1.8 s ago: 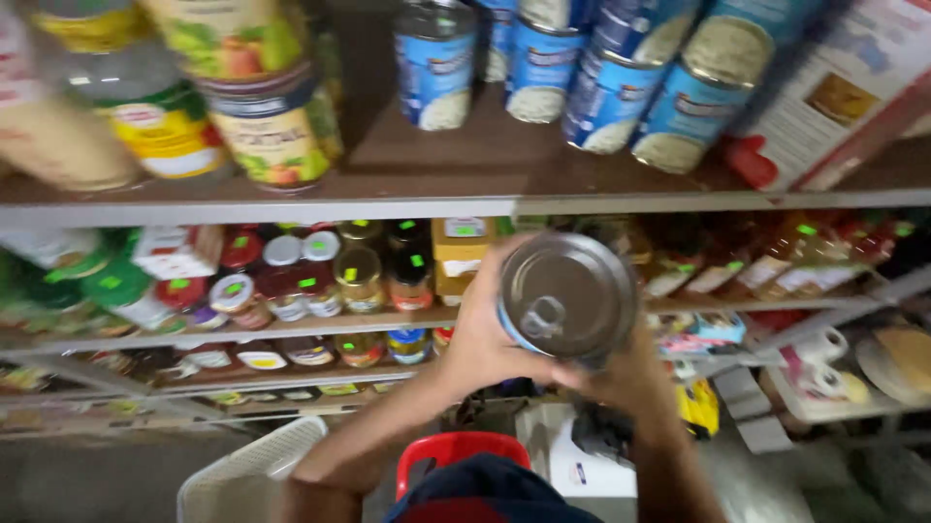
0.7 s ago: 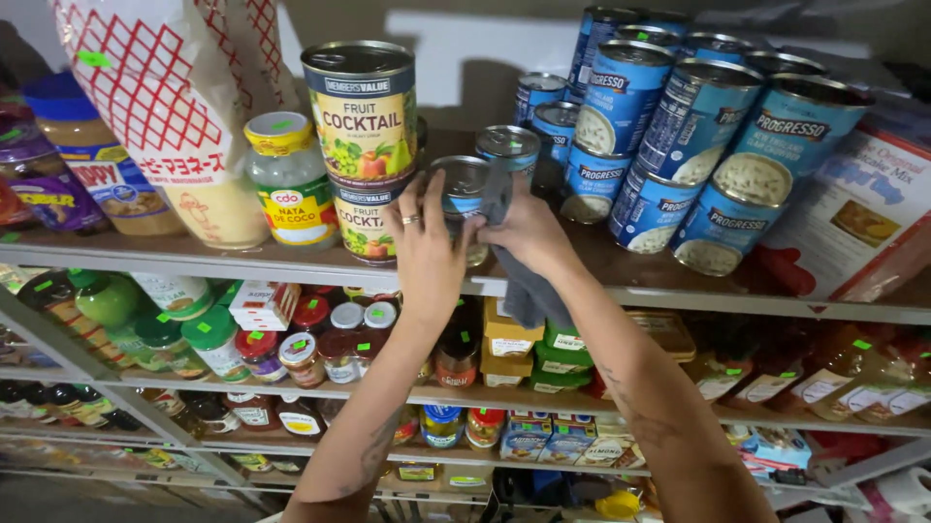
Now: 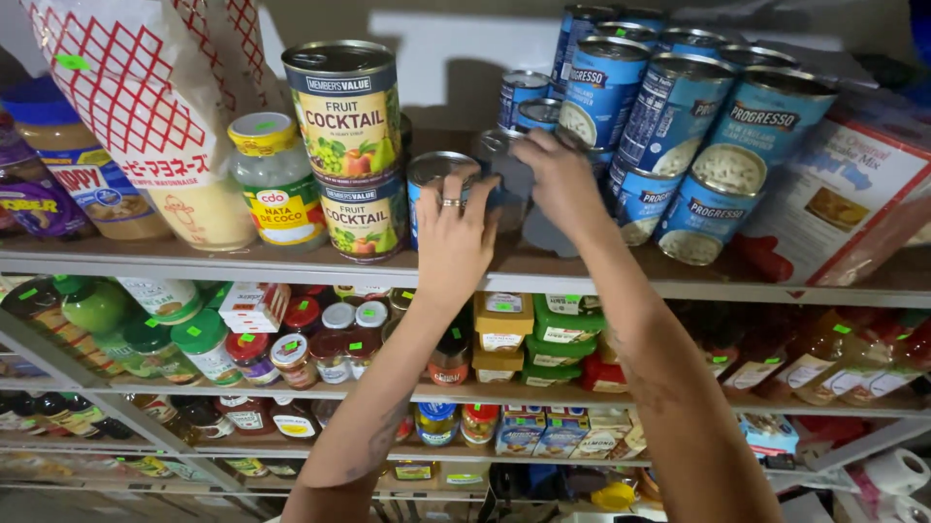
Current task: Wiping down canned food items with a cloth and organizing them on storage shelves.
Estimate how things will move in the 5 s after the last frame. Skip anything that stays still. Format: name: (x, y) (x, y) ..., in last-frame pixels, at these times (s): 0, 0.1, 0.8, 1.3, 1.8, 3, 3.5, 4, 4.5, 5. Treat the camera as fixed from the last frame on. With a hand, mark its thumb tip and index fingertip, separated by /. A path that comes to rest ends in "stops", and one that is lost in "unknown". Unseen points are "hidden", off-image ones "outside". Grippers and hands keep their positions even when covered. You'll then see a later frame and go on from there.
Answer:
blue Progresso soup can: (441, 192) (441, 195) (459, 238) stops
blue Progresso soup can with green sticker: (503, 167) (512, 177) (606, 244) (543, 421) (529, 406) (505, 396) (513, 387) (522, 407) (500, 374) (518, 368)
dark gray cloth: (538, 215) (543, 214) (681, 257) (591, 427) (562, 448) (537, 453) (561, 435) (540, 411) (524, 386) (563, 387)
left hand: (500, 211)/(500, 175) (505, 214)/(505, 173) (621, 303)/(549, 193) (562, 474)/(526, 384) (545, 424)/(508, 369) (495, 424)/(470, 396) (525, 435)/(502, 366) (549, 457)/(521, 382) (520, 395)/(493, 361) (517, 389)/(484, 342)
right hand: (542, 172)/(514, 152) (559, 193)/(528, 164) (672, 270)/(674, 267) (582, 409)/(595, 389) (575, 395)/(553, 386) (545, 434)/(540, 403) (574, 413)/(571, 404) (527, 406)/(529, 403) (523, 419)/(512, 371) (573, 385)/(577, 366)

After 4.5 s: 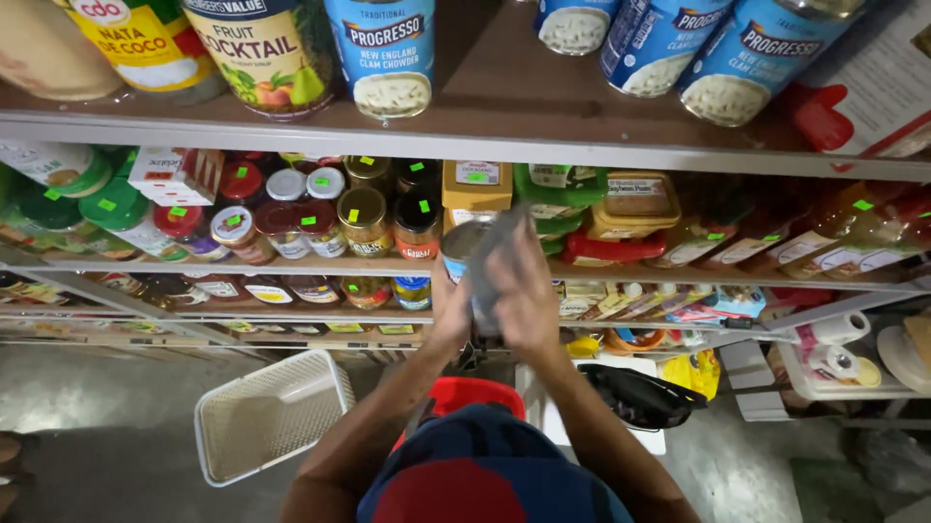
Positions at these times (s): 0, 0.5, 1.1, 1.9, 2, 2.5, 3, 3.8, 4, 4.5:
blue Progresso soup can with green sticker: (468, 256) (490, 249) (487, 251) (504, 273) (508, 248) (475, 254) (471, 251) (459, 244) (452, 248) (473, 267)
dark gray cloth: (498, 269) (545, 266) (518, 312) (486, 346) (499, 316) (509, 297) (511, 240) (487, 308) (504, 260) (522, 253)
left hand: (495, 274)/(465, 235) (488, 274)/(452, 213) (492, 267)/(440, 229) (504, 303)/(482, 215) (513, 273)/(470, 201) (469, 269)/(447, 214) (455, 244)/(444, 221) (423, 241)/(422, 222) (438, 246)/(424, 220) (491, 318)/(464, 233)
right hand: (494, 307)/(484, 252) (557, 265)/(564, 242) (541, 292)/(499, 276) (551, 237)/(523, 238) (553, 242)/(526, 237) (531, 231)/(502, 223) (512, 240)/(512, 207) (492, 283)/(493, 252) (504, 279)/(509, 239) (519, 270)/(514, 259)

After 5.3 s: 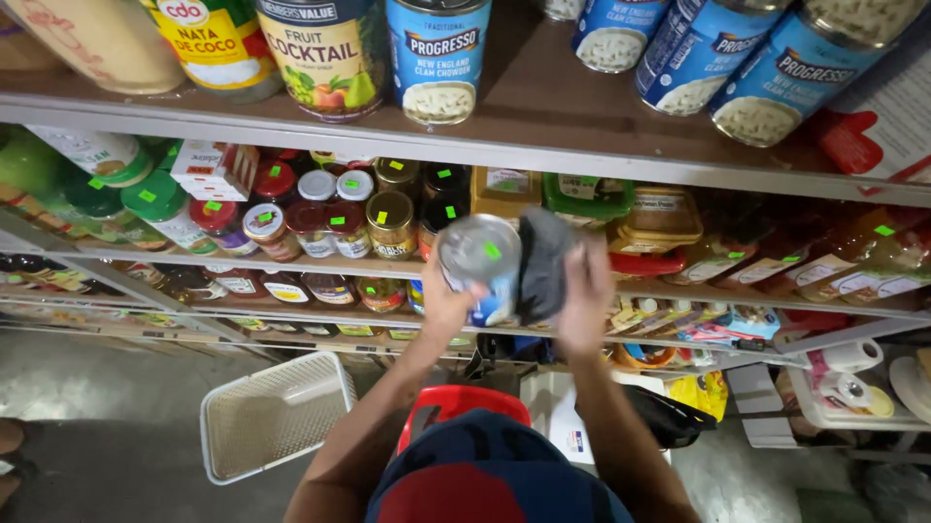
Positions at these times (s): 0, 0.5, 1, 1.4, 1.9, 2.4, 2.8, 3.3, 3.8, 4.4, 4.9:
blue Progresso soup can with green sticker: (482, 267) (488, 263) (477, 257) (521, 266) (501, 275) (493, 269) (477, 252) (502, 248) (492, 270) (488, 251) (484, 263)
dark gray cloth: (543, 266) (530, 289) (539, 271) (499, 339) (524, 257) (520, 306) (513, 249) (520, 305) (504, 347) (514, 294) (532, 297)
left hand: (499, 291)/(470, 236) (466, 282)/(454, 245) (466, 251)/(453, 233) (521, 277)/(502, 210) (505, 283)/(486, 235) (485, 299)/(465, 241) (498, 264)/(468, 239) (520, 281)/(473, 219) (495, 270)/(462, 223) (492, 264)/(474, 234) (433, 245)/(476, 238)
right hand: (539, 254)/(529, 250) (538, 298)/(511, 270) (507, 307)/(516, 266) (530, 296)/(546, 261) (548, 237)/(530, 207) (526, 239)/(509, 229) (493, 292)/(507, 243) (544, 260)/(541, 237) (564, 277)/(550, 261) (508, 273)/(527, 217) (492, 329)/(493, 317)

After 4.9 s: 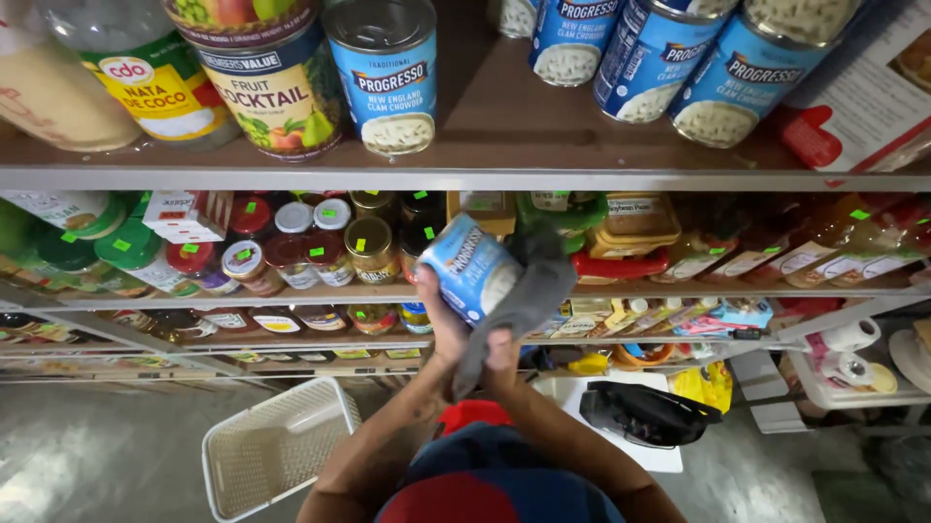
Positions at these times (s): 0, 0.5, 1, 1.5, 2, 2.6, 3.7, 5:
blue Progresso soup can: (386, 77) (386, 77) (386, 77) (386, 77) (393, 99) (398, 102) outside (383, 71)
blue Progresso soup can with green sticker: (471, 269) (472, 285) outside outside outside outside outside outside
dark gray cloth: (524, 298) (558, 303) (536, 213) (467, 159) (493, 173) (488, 187) (459, 138) (582, 107)
left hand: (415, 257)/(459, 246) (461, 304)/(437, 241) (474, 111)/outside outside (378, 63)/outside (397, 97)/(337, 54) (403, 58)/(394, 59) outside
right hand: (487, 332)/(487, 320) (543, 288)/(539, 254) (467, 130)/(554, 3) (360, 4)/outside (465, 38)/outside (412, 109)/(446, 71) (434, 19)/(444, 12) outside

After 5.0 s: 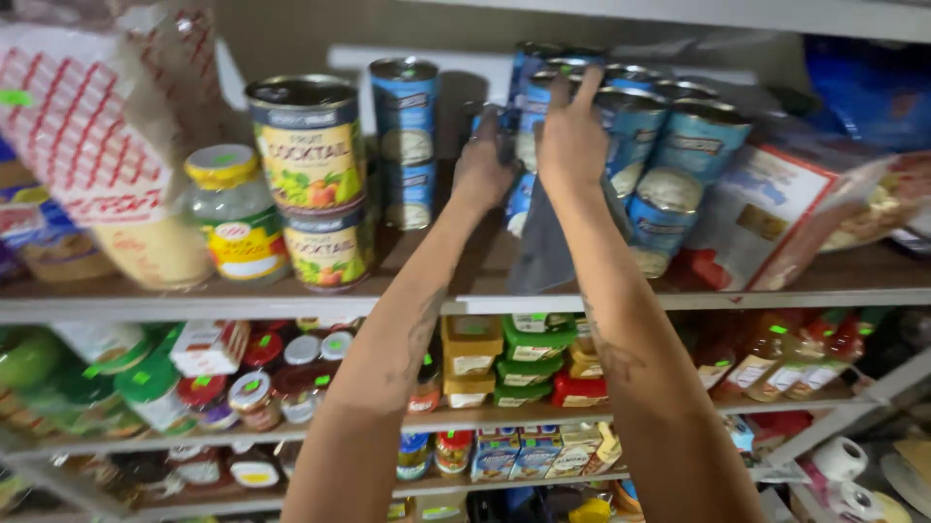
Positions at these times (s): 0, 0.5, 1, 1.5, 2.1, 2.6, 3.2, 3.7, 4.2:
blue Progresso soup can: (550, 116) (567, 86) (507, 370) (485, 400) (462, 404) (466, 414) (456, 413) (457, 402) (456, 404)
dark gray cloth: (550, 247) (564, 216) (573, 435) (513, 408) (480, 387) (491, 420) (472, 381) (492, 416) (513, 442)
left hand: (510, 166)/(489, 110) (555, 150)/(524, 58) (524, 423)/(494, 331) (505, 437)/(473, 376) (460, 393)/(451, 365) (473, 413)/(450, 368) (440, 398)/(425, 382) (424, 427)/(418, 372) (479, 450)/(439, 374)
right hand: (548, 129)/(565, 68) (564, 118)/(575, 105) (558, 387)/(589, 356) (483, 396)/(476, 361) (482, 398)/(468, 366) (491, 373)/(475, 384) (468, 392)/(457, 366) (512, 378)/(490, 375) (517, 423)/(512, 409)

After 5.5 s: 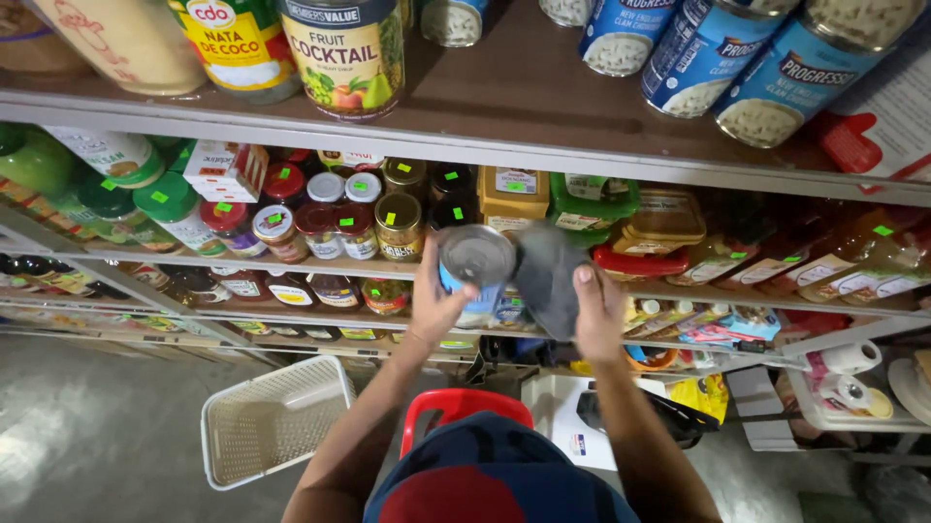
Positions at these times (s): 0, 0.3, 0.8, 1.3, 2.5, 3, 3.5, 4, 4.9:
blue Progresso soup can: (474, 273) (497, 277) (493, 263) (496, 273) outside outside outside outside outside
blue Progresso soup can: (623, 35) (623, 35) (623, 35) (623, 35) (623, 35) (623, 35) (623, 35) (623, 35) (710, 72)
dark gray cloth: (548, 276) (522, 248) (531, 269) (507, 326) (525, 180) (519, 169) (509, 156) (540, 130) (685, 246)
left hand: (490, 289)/(462, 233) (487, 262)/(467, 225) (501, 271)/(471, 226) (496, 331)/(467, 230) (514, 39)/outside (442, 79)/(401, 34) (417, 67)/(419, 67) (472, 53)/(475, 49) (637, 202)/outside
right hand: (562, 279)/(560, 296) (522, 241)/(504, 216) (512, 272)/(517, 242) (511, 271)/(517, 245) (488, 83)/(532, 78) (492, 82)/(515, 79) (493, 61)/(506, 62) (551, 16)/(553, 6) (685, 163)/(746, 143)

